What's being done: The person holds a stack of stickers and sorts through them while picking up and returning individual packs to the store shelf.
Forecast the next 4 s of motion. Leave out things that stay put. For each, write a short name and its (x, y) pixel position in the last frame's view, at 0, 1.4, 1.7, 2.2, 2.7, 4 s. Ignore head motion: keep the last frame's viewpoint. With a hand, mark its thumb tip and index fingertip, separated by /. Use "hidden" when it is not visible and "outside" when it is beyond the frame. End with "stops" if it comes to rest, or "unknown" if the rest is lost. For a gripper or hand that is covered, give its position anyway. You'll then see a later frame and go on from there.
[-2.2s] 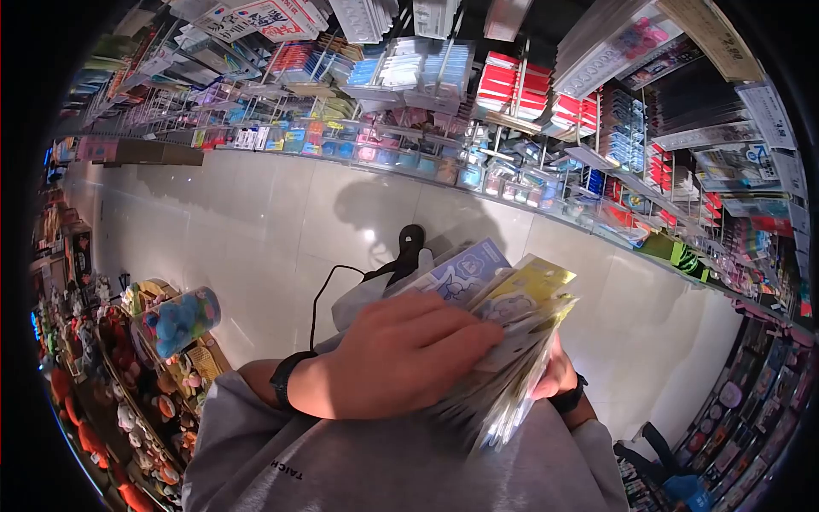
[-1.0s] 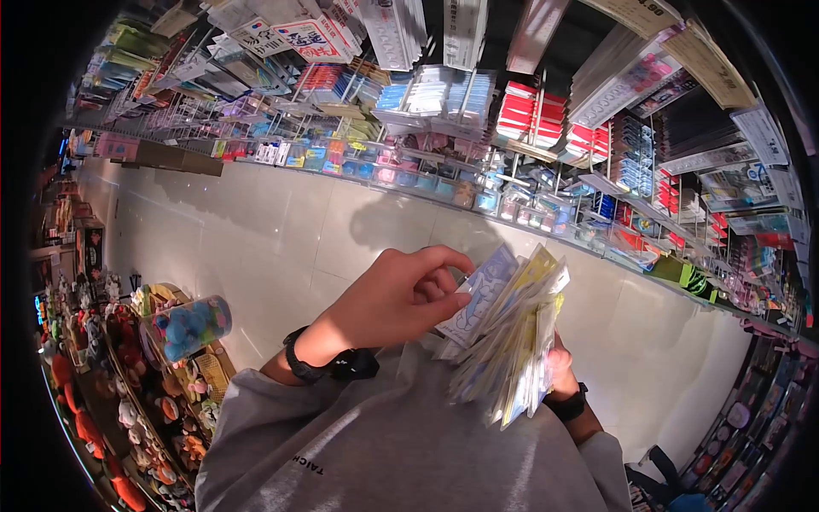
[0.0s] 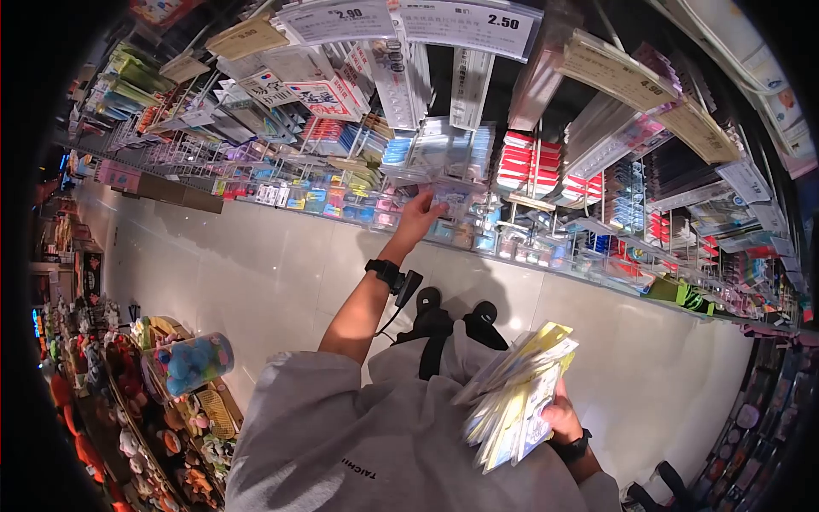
purple sticker pack: hidden (498, 349) (446, 292) (458, 196) (460, 196) (449, 182)
left hand: (444, 206)/(442, 199) (477, 365)/(490, 356) (425, 302)/(430, 290) (443, 195)/(443, 192) (449, 195)/(449, 196) (446, 186)/(444, 184)
right hand: (540, 413)/(529, 360) (551, 398)/(527, 356) (551, 404)/(531, 354) (547, 400)/(528, 354) (552, 392)/(531, 352) (547, 404)/(526, 361)

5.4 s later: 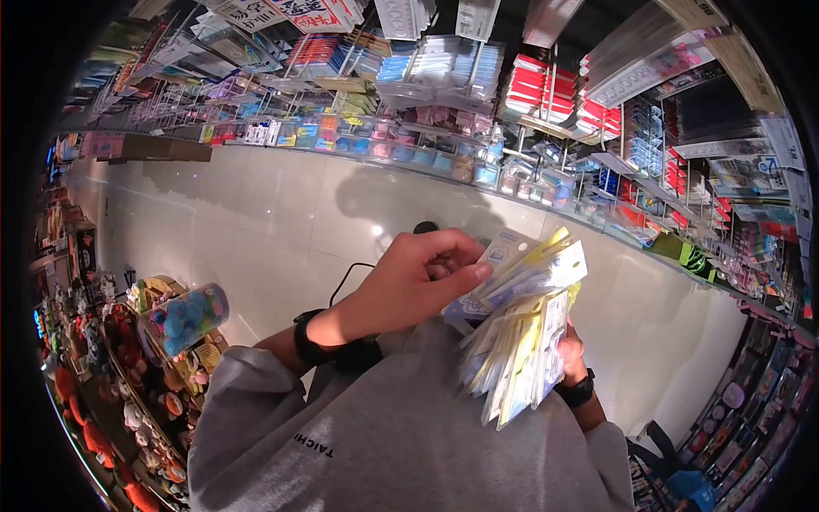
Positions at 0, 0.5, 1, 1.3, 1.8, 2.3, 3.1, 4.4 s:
stack of sticker packs: (521, 330) (523, 337) (521, 332) (524, 346) (523, 359) (528, 349) (594, 270) (613, 289)
yellow and blue sticker pack: hidden hidden (522, 261) (530, 260) (501, 281) (456, 248) (581, 242) hidden
yellow-green cloth: hidden hidden (570, 294) (573, 301) (577, 314) (559, 386) (547, 333) (553, 340)
left hand: (482, 273)/(480, 264) (513, 278)/(520, 268) (498, 263)/(516, 232) (515, 269)/(528, 243) (507, 264)/(500, 247) (445, 213)/(444, 204) (600, 204)/(606, 185) (586, 250)/(647, 268)
right hand: (557, 348)/(527, 295) (560, 348)/(528, 288) (558, 345)/(527, 290) (549, 351)/(533, 291) (564, 372)/(543, 287) (561, 372)/(529, 311) (603, 296)/(558, 251) (598, 307)/(555, 257)

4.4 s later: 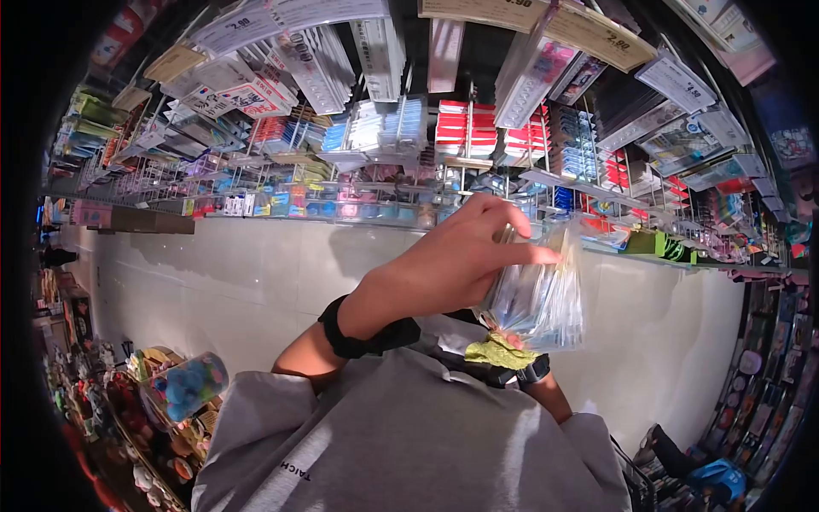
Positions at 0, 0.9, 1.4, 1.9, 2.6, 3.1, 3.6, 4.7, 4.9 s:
stack of sticker packs: (537, 292) (525, 292) (519, 297) (522, 299) (518, 296) (527, 287) (519, 266) (530, 269) (530, 274)
yellow-green cloth: (499, 352) (494, 355) (491, 363) (494, 360) (532, 359) (533, 350) (524, 335) stops
left hand: (490, 262)/(550, 262) (484, 258)/(531, 260) (494, 287)/(525, 261) (485, 321)/(511, 285) (482, 320)/(511, 300) (494, 301)/(517, 281) (501, 281)/(496, 255) (392, 202)/(387, 192) (390, 185)/(388, 176)
right hand: (532, 312)/(489, 277) (530, 314)/(488, 275) (521, 312)/(476, 277) (530, 312)/(481, 275) (556, 311)/(509, 266) (550, 309)/(531, 259) (534, 288)/(522, 247) (564, 290)/(528, 267) (561, 295)/(527, 265)

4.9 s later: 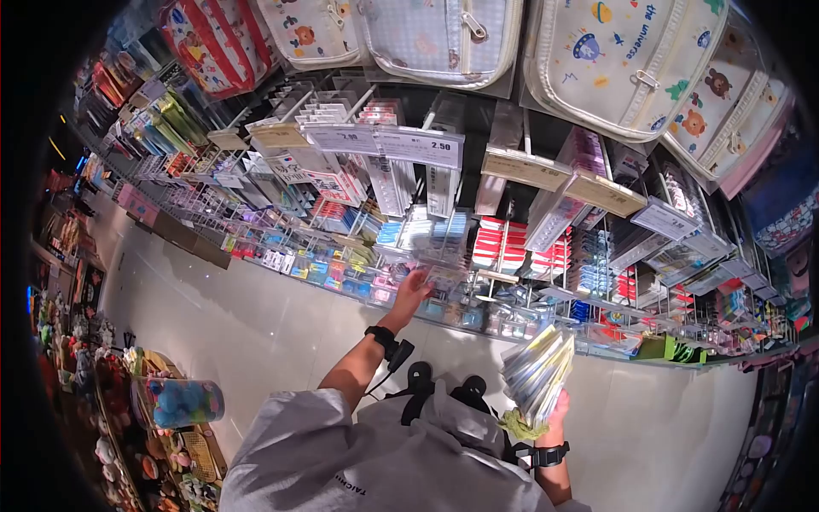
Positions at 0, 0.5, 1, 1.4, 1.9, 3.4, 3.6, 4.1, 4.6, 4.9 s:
stack of sticker packs: (537, 374) (530, 375) (529, 374) (528, 376) (520, 380) (505, 364) (513, 369) (529, 363) (518, 358) (512, 356)
blue and white sticker pack: (439, 284) (438, 278) (437, 277) (436, 274) (438, 264) hidden hidden hidden hidden hidden
blue and white sticker pack: hidden hidden hidden hidden hidden (518, 337) (504, 327) (426, 288) (432, 272) (435, 269)
yellow-green cloth: (522, 425) (518, 427) (518, 426) (518, 427) (514, 433) (503, 407) (507, 410) (515, 415) (505, 408) (503, 405)
left hand: (430, 284)/(429, 276) (425, 280)/(422, 271) (425, 277)/(423, 267) (430, 272)/(426, 268) (430, 265)/(430, 261) (496, 346)/(483, 338) (486, 341)/(483, 338) (418, 299)/(419, 290) (425, 275)/(422, 269) (425, 273)/(424, 268)
right hand: (561, 392)/(535, 367) (557, 394)/(537, 366) (553, 392)/(535, 362) (557, 392)/(533, 370) (544, 396)/(530, 368) (500, 378)/(508, 347) (515, 380)/(516, 356) (541, 382)/(529, 367) (529, 375)/(518, 366) (525, 371)/(516, 359)

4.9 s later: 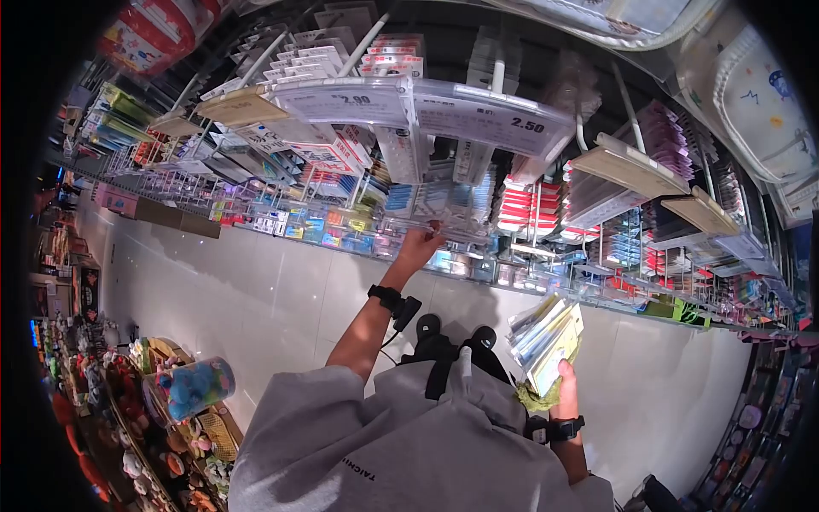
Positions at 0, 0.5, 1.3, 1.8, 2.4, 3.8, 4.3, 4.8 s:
blue and white sticker pack: (452, 233) (453, 233) (467, 215) hidden hidden hidden hidden hidden
blue and white sticker pack: hidden hidden hidden hidden hidden (453, 233) (458, 214) hidden
yellow-green cloth: (537, 397) (537, 400) (540, 413) (547, 397) (552, 386) (544, 396) stops
left hand: (441, 239)/(439, 231) (450, 241)/(438, 247) (465, 213)/(464, 220) (541, 351)/(549, 329) (546, 345)/(543, 339) (446, 239)/(447, 233) (455, 220)/(453, 216) (546, 343)/(546, 330)
right hand: (563, 364)/(548, 343) (559, 371)/(547, 346) (566, 384)/(551, 354) (560, 370)/(559, 334) (558, 360)/(562, 325) (563, 367)/(559, 342) (565, 369)/(558, 343) (559, 371)/(555, 338)

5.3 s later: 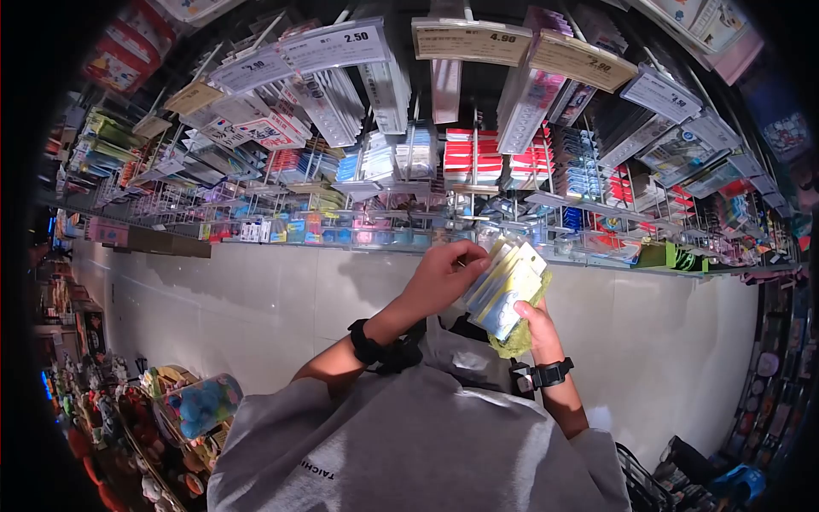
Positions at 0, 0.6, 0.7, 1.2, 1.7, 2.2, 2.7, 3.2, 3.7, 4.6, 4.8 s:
stack of sticker packs: (505, 288) (507, 293) (508, 291) (515, 287) (521, 283) (529, 288) (520, 288) (516, 283) (517, 280) (516, 270) (523, 269)
blue and white sticker pack: hidden (464, 250) (432, 230) (409, 205) (407, 189) (411, 185) hidden hidden hidden hidden hidden
blue and white sticker pack: hidden hidden hidden hidden hidden hidden hidden hidden hidden (472, 240) (417, 246)
yellow-green cloth: (514, 340) (512, 342) (512, 342) (517, 339) (522, 337) (525, 345) (525, 343) (523, 340) (526, 332) (533, 322) (538, 316)
left hand: (484, 264)/(485, 261) (453, 242)/(449, 230) (421, 226)/(417, 217) (397, 198)/(397, 198) (395, 192)/(396, 186) (399, 189)/(397, 185) (509, 275)/(513, 267) (505, 279)/(501, 261) (504, 266)/(495, 254) (450, 230)/(450, 226) (405, 231)/(403, 223)

